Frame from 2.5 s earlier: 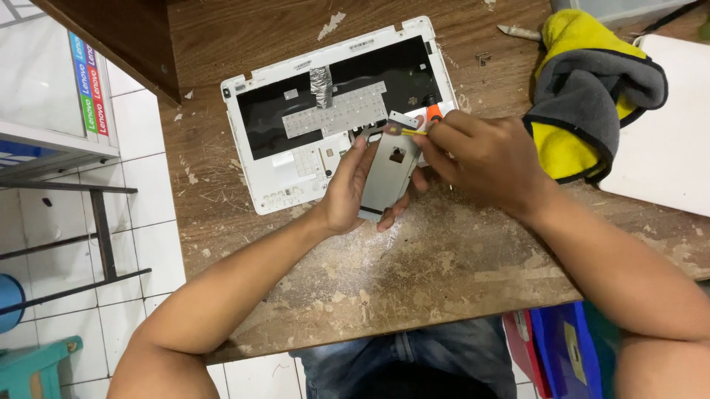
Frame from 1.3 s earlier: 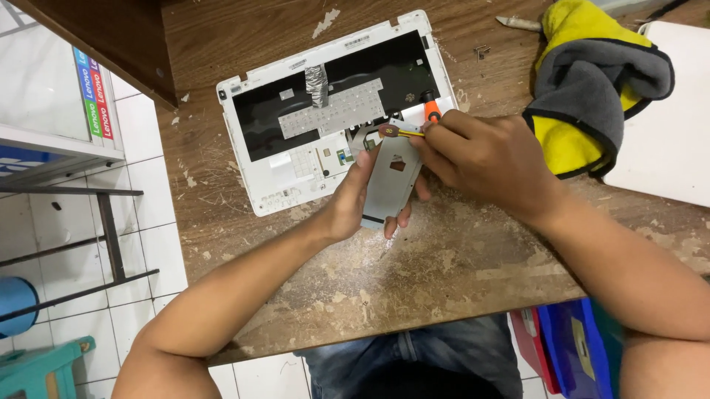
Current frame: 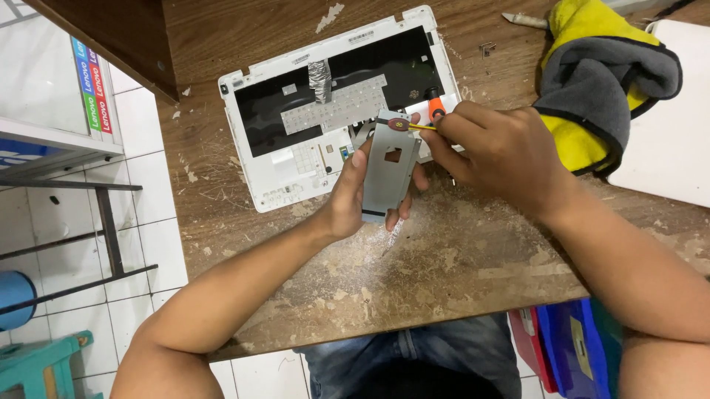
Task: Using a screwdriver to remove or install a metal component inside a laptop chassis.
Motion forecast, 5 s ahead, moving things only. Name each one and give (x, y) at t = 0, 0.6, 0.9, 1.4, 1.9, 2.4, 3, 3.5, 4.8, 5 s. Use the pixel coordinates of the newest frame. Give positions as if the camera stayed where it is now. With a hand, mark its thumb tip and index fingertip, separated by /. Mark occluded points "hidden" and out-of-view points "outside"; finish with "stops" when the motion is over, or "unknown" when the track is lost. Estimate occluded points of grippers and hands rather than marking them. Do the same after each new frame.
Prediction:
gray metal plate with square cutout: (388, 168) (384, 166) (382, 165) (384, 164) (392, 171) (388, 168) (379, 162) (373, 156) stops
small yellow-handled brush: (419, 127) (419, 133) (414, 146) (422, 128) (416, 131) (410, 141) (421, 133) (427, 125) (412, 143) (406, 155)
left hand: (349, 150)/(415, 147) (343, 145)/(413, 138) (341, 145)/(411, 141) (346, 143)/(413, 135) (367, 154)/(424, 145) (359, 151)/(415, 143) (343, 151)/(404, 134) (340, 147)/(394, 123) (348, 147)/(401, 138) (342, 144)/(396, 139)
right hand: (438, 127)/(454, 142) (434, 132)/(448, 141) (433, 143)/(444, 151) (439, 123)/(451, 136) (432, 131)/(446, 144) (428, 145)/(441, 152) (433, 133)/(449, 141) (440, 124)/(461, 136) (426, 143)/(440, 149) (419, 153)/(435, 159)

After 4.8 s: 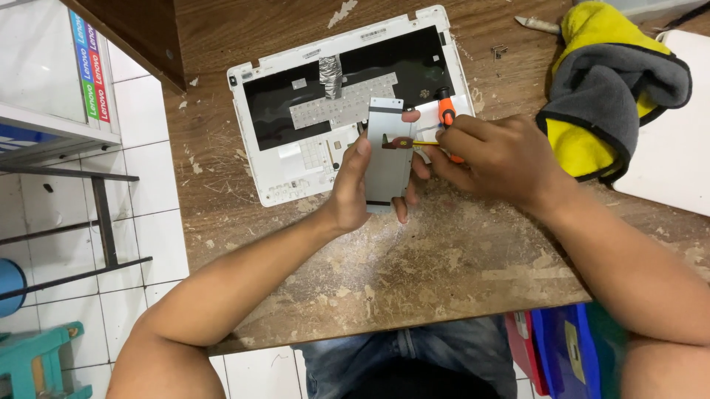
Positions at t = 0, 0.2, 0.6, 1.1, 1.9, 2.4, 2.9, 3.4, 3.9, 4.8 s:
gray metal plate with square cutout: (387, 156) (385, 155) (393, 158) (398, 164) (399, 162) (406, 172) (403, 168) (394, 160) (385, 155) (403, 166)
small yellow-handled brush: (423, 143) (417, 155) (426, 136) (418, 146) (431, 128) (422, 139) (422, 140) (423, 139) (418, 149) (419, 144)
left hand: (361, 144)/(413, 137) (356, 140)/(408, 138) (366, 148)/(422, 135) (374, 151)/(425, 147) (377, 151)/(425, 152) (388, 156)/(434, 163) (383, 150)/(431, 160) (367, 150)/(421, 128) (355, 142)/(407, 140) (382, 155)/(429, 147)
right hand: (437, 143)/(451, 149) (429, 153)/(445, 159) (441, 138)/(459, 146) (432, 149)/(445, 154) (447, 128)/(463, 140) (438, 142)/(452, 148) (435, 147)/(450, 153) (437, 143)/(450, 147) (436, 148)/(446, 154) (437, 139)/(451, 155)

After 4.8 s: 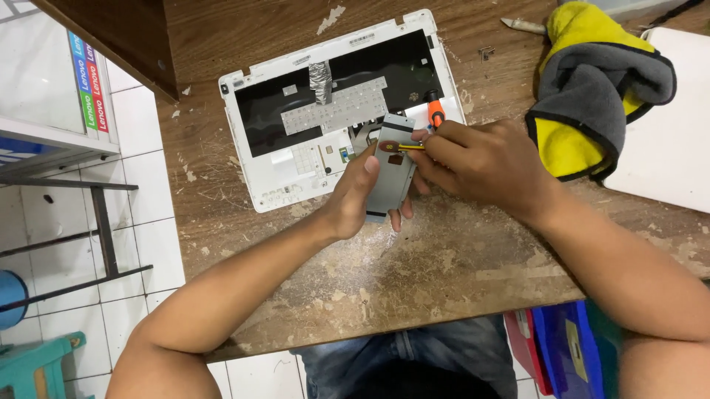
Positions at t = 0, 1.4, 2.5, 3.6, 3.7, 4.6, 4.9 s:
gray metal plate with square cutout: (392, 170) (387, 164) (393, 171) (390, 170) (384, 163) (376, 158) (380, 158)
small yellow-handled brush: (408, 147) (413, 138) (413, 132) (409, 141) (408, 141) (414, 145) (419, 132)
left hand: (369, 159)/(418, 150) (360, 151)/(416, 151) (373, 157)/(424, 162) (369, 156)/(419, 161) (357, 152)/(409, 153) (351, 144)/(402, 142) (354, 145)/(409, 130)
right hand: (425, 142)/(440, 157) (423, 140)/(439, 145) (426, 135)/(446, 148) (421, 141)/(438, 151) (422, 143)/(437, 150) (428, 145)/(442, 153) (436, 131)/(448, 138)

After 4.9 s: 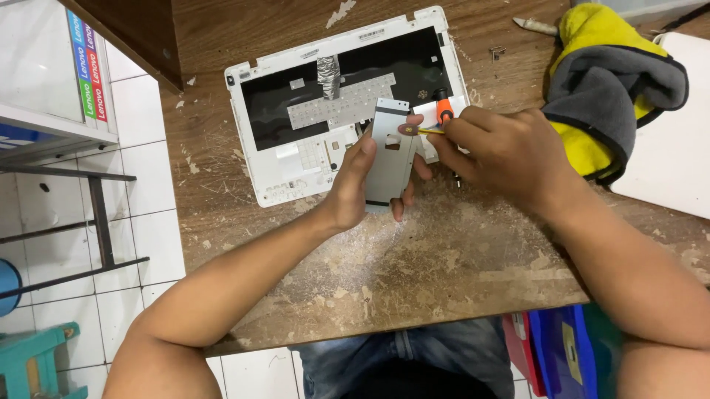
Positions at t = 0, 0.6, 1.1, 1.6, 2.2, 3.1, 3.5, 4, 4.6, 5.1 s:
gray metal plate with square cutout: (389, 155) (387, 154) (390, 154) (394, 157) (399, 137) (419, 152) (417, 150) (417, 145) (411, 143) (410, 142)
small yellow-handled brush: (428, 131) (412, 161) (407, 160) (415, 135) (430, 126) (430, 147) (426, 153) (434, 142) (439, 138) (440, 136)
left hand: (365, 141)/(419, 128) (359, 139)/(419, 153) (361, 138)/(418, 147) (362, 137)/(415, 129) (349, 126)/(406, 107) (362, 125)/(437, 130) (355, 124)/(429, 116) (357, 124)/(431, 120) (357, 126)/(420, 107) (357, 126)/(418, 107)
right hand: (446, 130)/(457, 138) (429, 162)/(438, 168) (425, 159)/(432, 162) (434, 141)/(435, 138) (459, 99)/(487, 127) (425, 138)/(461, 132) (420, 141)/(456, 137) (430, 133)/(471, 122) (435, 126)/(483, 119) (434, 119)/(488, 115)

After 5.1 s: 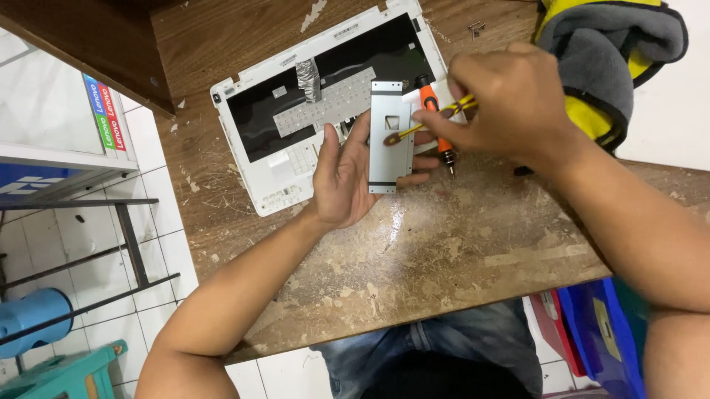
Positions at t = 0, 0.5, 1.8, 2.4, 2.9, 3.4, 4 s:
small yellow-handled brush: (422, 125) (423, 133) (421, 164) (425, 153) (422, 157) (422, 159) (439, 119)
left hand: (331, 128)/(395, 100) (328, 129)/(397, 106) (330, 130)/(399, 108) (343, 134)/(399, 117) (347, 138)/(406, 121) (350, 141)/(408, 125) (353, 141)/(411, 130)
right hand: (414, 109)/(467, 97) (421, 119)/(465, 101) (414, 144)/(456, 128) (414, 139)/(460, 115) (410, 145)/(452, 120) (410, 148)/(456, 122) (428, 103)/(480, 89)

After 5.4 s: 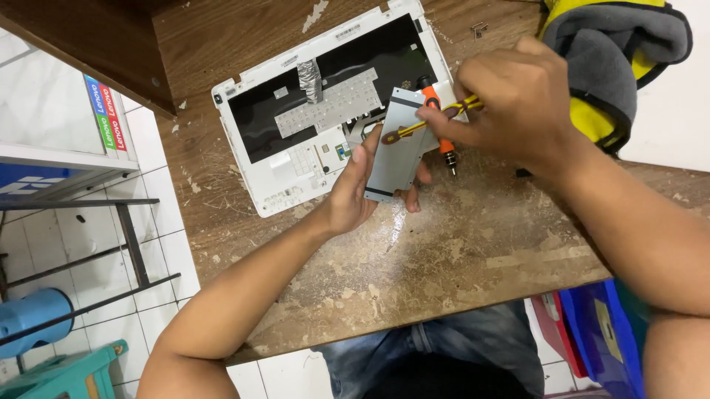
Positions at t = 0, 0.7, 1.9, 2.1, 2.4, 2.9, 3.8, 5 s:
small yellow-handled brush: (423, 123) (434, 104) (435, 116) (428, 124) (417, 137) (417, 137) (427, 121) (432, 113)
left hand: (359, 148)/(414, 133) (358, 148)/(415, 128) (352, 151)/(401, 130) (350, 150)/(399, 131) (344, 149)/(399, 125) (348, 151)/(401, 126) (359, 153)/(413, 133) (357, 154)/(410, 134)
right hand: (418, 102)/(476, 100) (429, 81)/(492, 86) (428, 94)/(484, 92) (424, 101)/(489, 101) (420, 120)/(467, 114) (415, 124)/(462, 115) (431, 106)/(476, 103) (435, 98)/(480, 94)

